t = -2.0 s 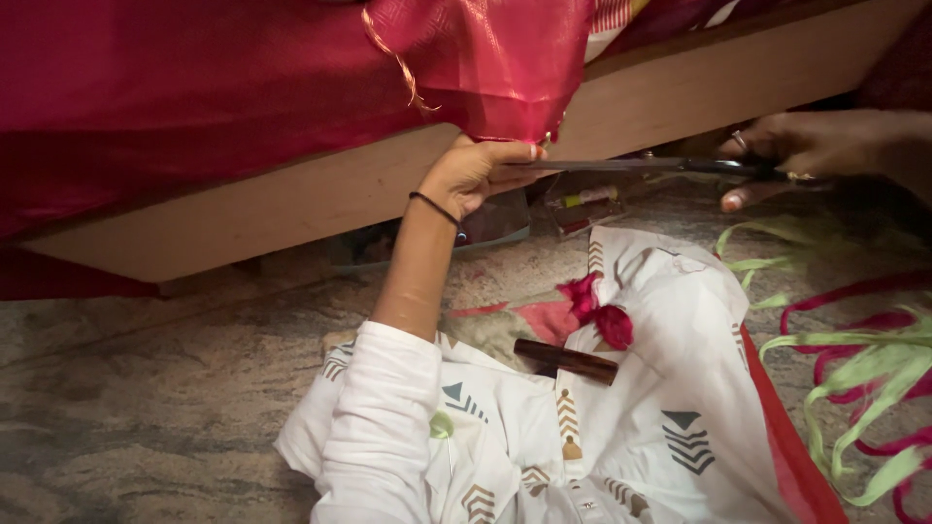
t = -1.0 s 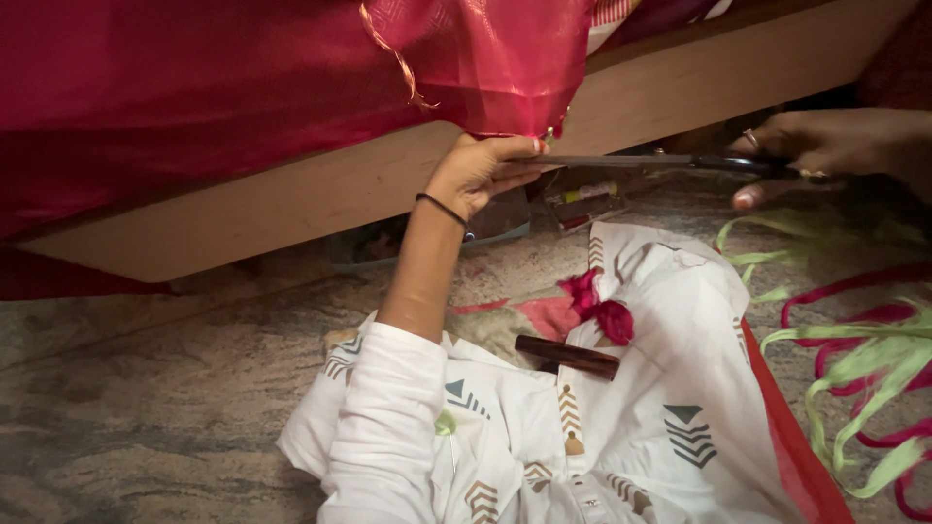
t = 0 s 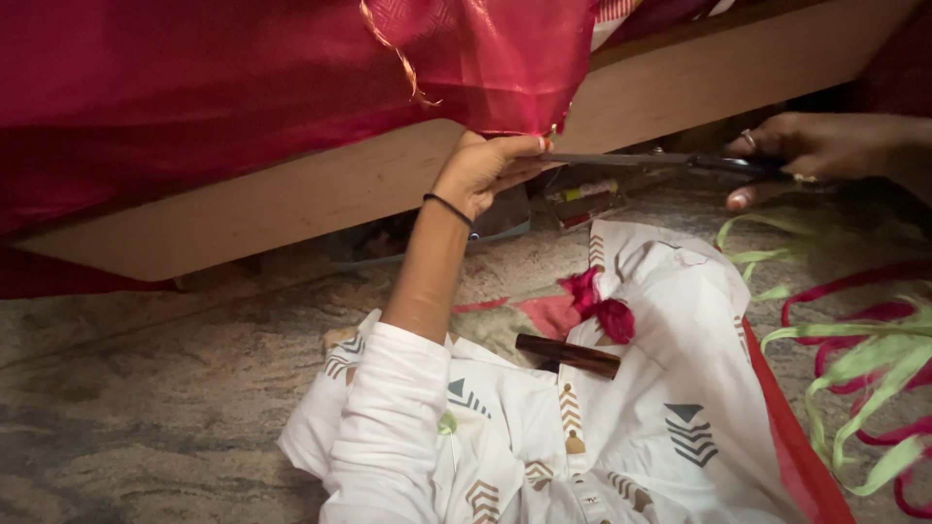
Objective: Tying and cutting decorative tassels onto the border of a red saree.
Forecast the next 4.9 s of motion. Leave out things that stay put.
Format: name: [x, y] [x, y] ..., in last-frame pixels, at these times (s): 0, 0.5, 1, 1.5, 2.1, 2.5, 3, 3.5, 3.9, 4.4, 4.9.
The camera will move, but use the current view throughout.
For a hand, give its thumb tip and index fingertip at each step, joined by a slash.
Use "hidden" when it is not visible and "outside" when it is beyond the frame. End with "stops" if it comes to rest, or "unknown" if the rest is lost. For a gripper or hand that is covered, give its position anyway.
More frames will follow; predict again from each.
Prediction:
black-handled scissors: [684, 160] [689, 163] [690, 164] [690, 165] [664, 389] [629, 402] stops
red silk saree with gold border: [322, 68] [319, 67] [318, 70] [321, 72] [308, 66] [295, 63] [307, 66] [297, 59] [304, 58] [297, 65] [299, 67]
left hand: [538, 140]/[543, 141] [538, 141]/[540, 140] [539, 140]/[542, 142] [540, 142]/[545, 145] [533, 126]/[548, 136] [529, 148]/[542, 145] [535, 150]/[550, 152] [617, 141]/[599, 131] [560, 159]/[543, 135] [533, 164]/[547, 134] [540, 173]/[553, 146]
right hand: [723, 208]/[735, 194] [732, 212]/[741, 195] [743, 207]/[739, 187] [725, 213]/[734, 194] [712, 422]/[707, 396] [616, 280]/[603, 258] [536, 127]/[526, 141] [563, 142]/[558, 123] [555, 141]/[539, 147] [548, 145]/[544, 156] [557, 158]/[545, 169]

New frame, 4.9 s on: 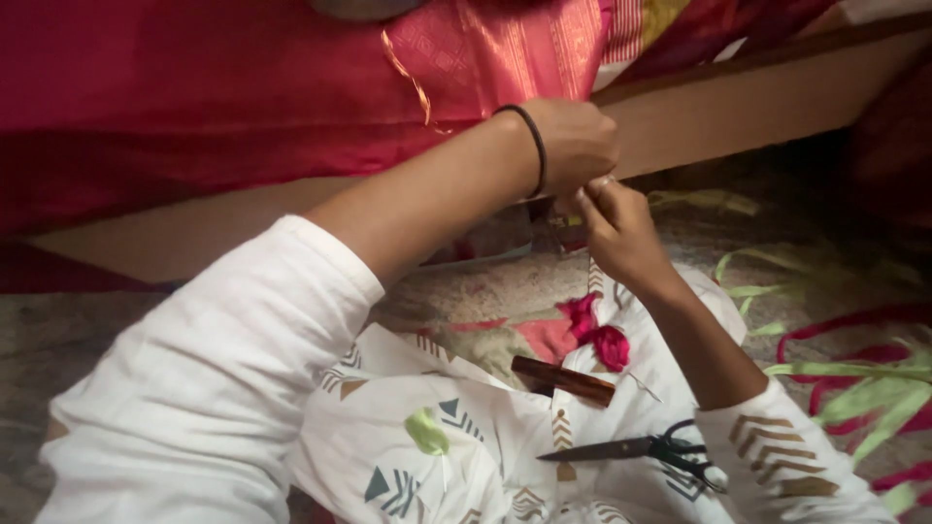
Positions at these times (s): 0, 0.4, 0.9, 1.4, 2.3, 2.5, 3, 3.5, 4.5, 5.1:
black-handled scissors: [652, 447] [652, 447] [644, 446] [646, 450] [617, 204] [624, 200] [630, 193] [637, 193] [642, 187] [648, 192]
red silk saree with gold border: [328, 92] [325, 91] [327, 87] [318, 86] stops
left hand: [561, 202]/[575, 176] [577, 173]/[568, 173] [574, 154]/[586, 153] [549, 118]/[566, 115] [523, 109]/[540, 101] [522, 112]/[539, 102] [522, 115]/[538, 106] [523, 113]/[538, 104] [526, 123]/[540, 113] [527, 131]/[541, 121]
right hand: [580, 189]/[566, 199] [649, 408]/[644, 399] [684, 461]/[664, 447] [711, 472]/[676, 448] [646, 294]/[684, 267] [653, 282]/[695, 269] [655, 273]/[699, 265] [661, 284]/[704, 267] [664, 283]/[715, 266] [673, 277]/[708, 261]

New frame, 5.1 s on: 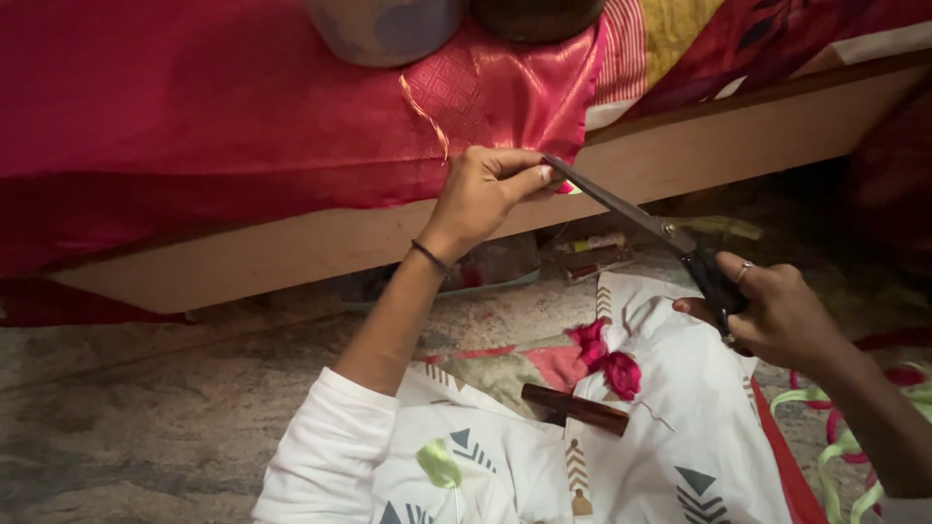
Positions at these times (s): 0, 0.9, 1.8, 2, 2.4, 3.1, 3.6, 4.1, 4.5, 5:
black-handled scissors: [674, 237] [669, 225] [667, 219] [665, 219] [679, 223] [690, 208] [721, 208] [735, 223] [721, 229] [707, 218]
red silk saree with gold border: [341, 127] [339, 129] [341, 128] [337, 125] [338, 129] [337, 128] [341, 128] [352, 118] [359, 115] [356, 126]
left hand: [545, 171]/[558, 162] [542, 171]/[555, 162] [539, 169]/[553, 161] [539, 168]/[552, 161] [540, 165]/[553, 159] [540, 168]/[553, 165] [550, 213]/[548, 199] [565, 183]/[563, 168] [566, 193]/[566, 178] [558, 204]/[558, 186]
right hand: [684, 308]/[716, 292] [681, 300]/[701, 271] [679, 300]/[686, 246] [676, 296]/[692, 266] [689, 303]/[718, 277] [747, 271]/[732, 242] [740, 288]/[754, 258] [788, 284]/[790, 265] [803, 280]/[808, 260] [786, 265]/[802, 238]

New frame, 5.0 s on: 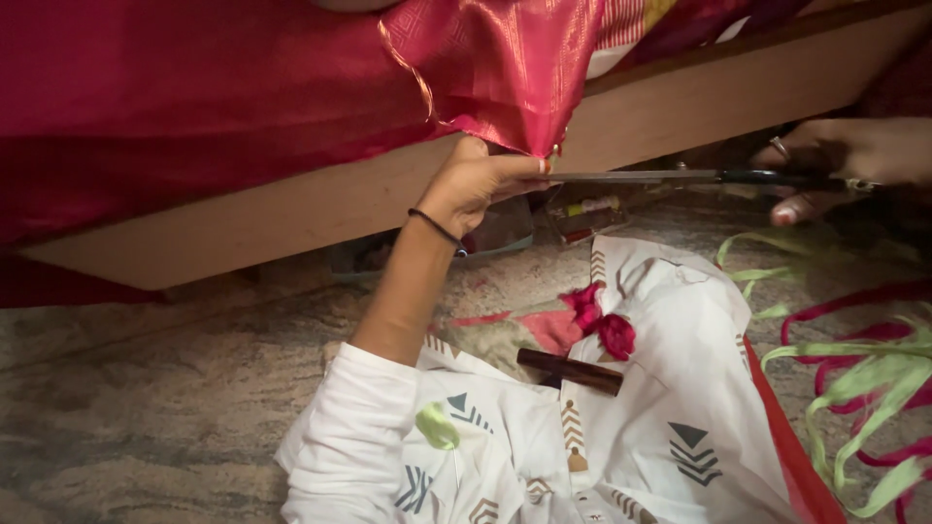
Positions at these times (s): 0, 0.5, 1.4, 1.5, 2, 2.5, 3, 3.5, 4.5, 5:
black-handled scissors: [696, 176] [693, 171] [697, 180] [693, 182] [693, 181] [664, 357] [619, 473] stops
red silk saree with gold border: [328, 83] [326, 81] [323, 82] [324, 84] [324, 83] [322, 80] [304, 84] [316, 80] [328, 111] [4, 260]
left hand: [541, 163]/[542, 145] [538, 164]/[541, 159] [536, 159]/[539, 163] [537, 160]/[539, 162] [540, 157]/[543, 158] [562, 164]/[570, 165] [505, 148]/[519, 140] [547, 159]/[548, 163] [578, 157]/[564, 149] [294, 315]/[312, 291]
right hand: [776, 224]/[793, 196] [760, 222]/[746, 196] [768, 233]/[759, 210] [761, 233]/[762, 208] [748, 231]/[749, 211] [689, 404]/[690, 367] [615, 360]/[603, 336] [569, 150]/[589, 108] [629, 132]/[644, 96] [510, 422]/[501, 413]

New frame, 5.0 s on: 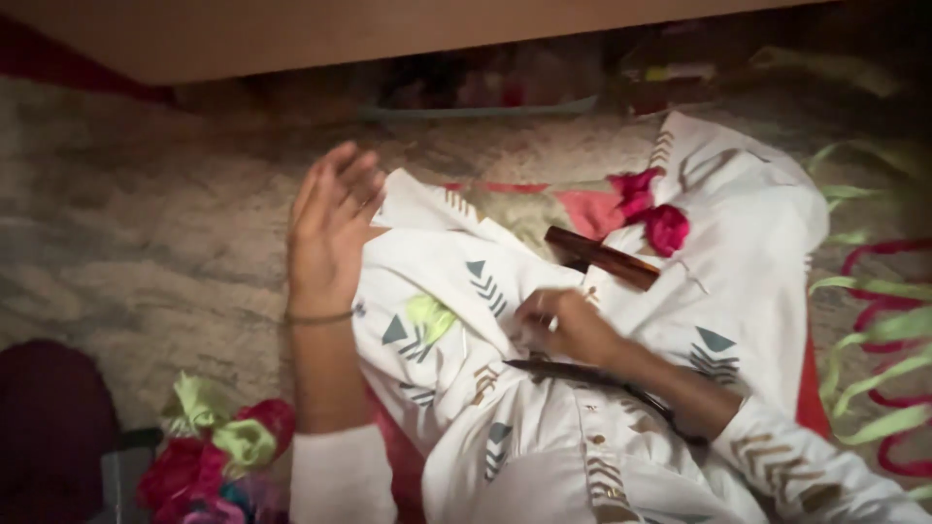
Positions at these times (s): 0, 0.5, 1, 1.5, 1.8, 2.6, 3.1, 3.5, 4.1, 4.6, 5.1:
red silk saree with gold border: [51, 55] [51, 55] [51, 55] outside outside outside outside outside outside outside outside
light green thread tassel with needle: [428, 314] [438, 336] [591, 126] [598, 73] [634, 31] [629, 34] hidden hidden hidden hidden outside
left hand: [329, 171]/[350, 151] [381, 219]/[394, 202] [565, 19]/[554, 11] [609, 7]/[612, 9] [604, 9]/[613, 3] [609, 13]/[611, 27] outside outside/[618, 13] outside outside outside
right hand: [532, 325]/[524, 315] [493, 332]/[491, 331] [631, 100]/[621, 97] [621, 66]/[620, 57] [624, 48]/[626, 31] [626, 40]/[646, 17] outside outside outside outside outside

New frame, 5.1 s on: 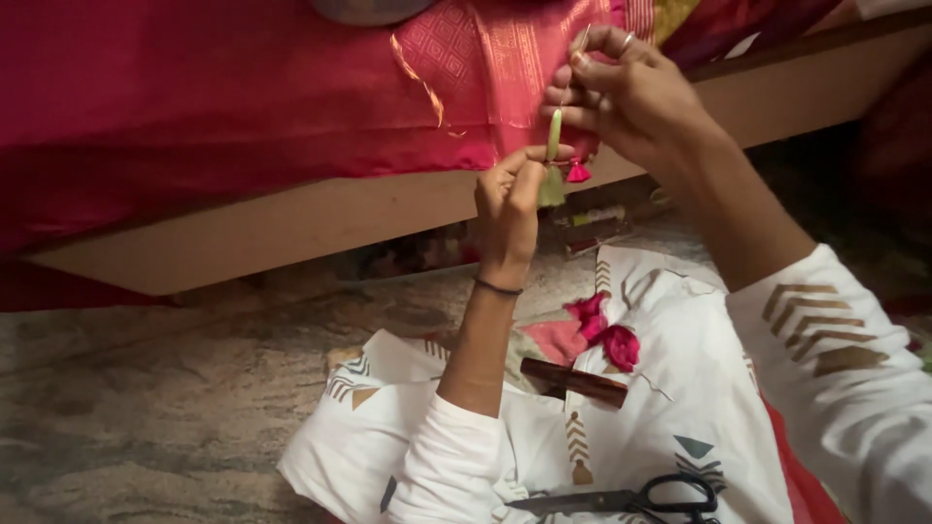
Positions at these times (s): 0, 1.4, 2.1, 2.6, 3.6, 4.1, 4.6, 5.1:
red silk saree with gold border: [339, 92] [348, 93] [354, 90] [361, 90] [349, 89] [340, 87] stops
brown comb: [574, 381] [574, 381] [554, 368] [598, 212] [594, 234] [602, 235] [592, 217] [586, 431]
light green thread tassel with needle: [552, 178] [539, 197] [548, 187] [546, 186] [540, 191] stops
left hand: [536, 161]/[567, 153] [538, 192]/[523, 189] [542, 168]/[553, 174] [543, 159]/[552, 173] [534, 159]/[544, 169] [538, 166]/[545, 163] [532, 165]/[542, 182] [536, 203]/[542, 203]
right hand: [579, 56]/[579, 47] [538, 168]/[533, 181] [555, 358]/[555, 342] [613, 220]/[605, 200] [599, 229]/[592, 214] [582, 190]/[567, 187] [572, 248]/[565, 245] [561, 205]/[546, 185]

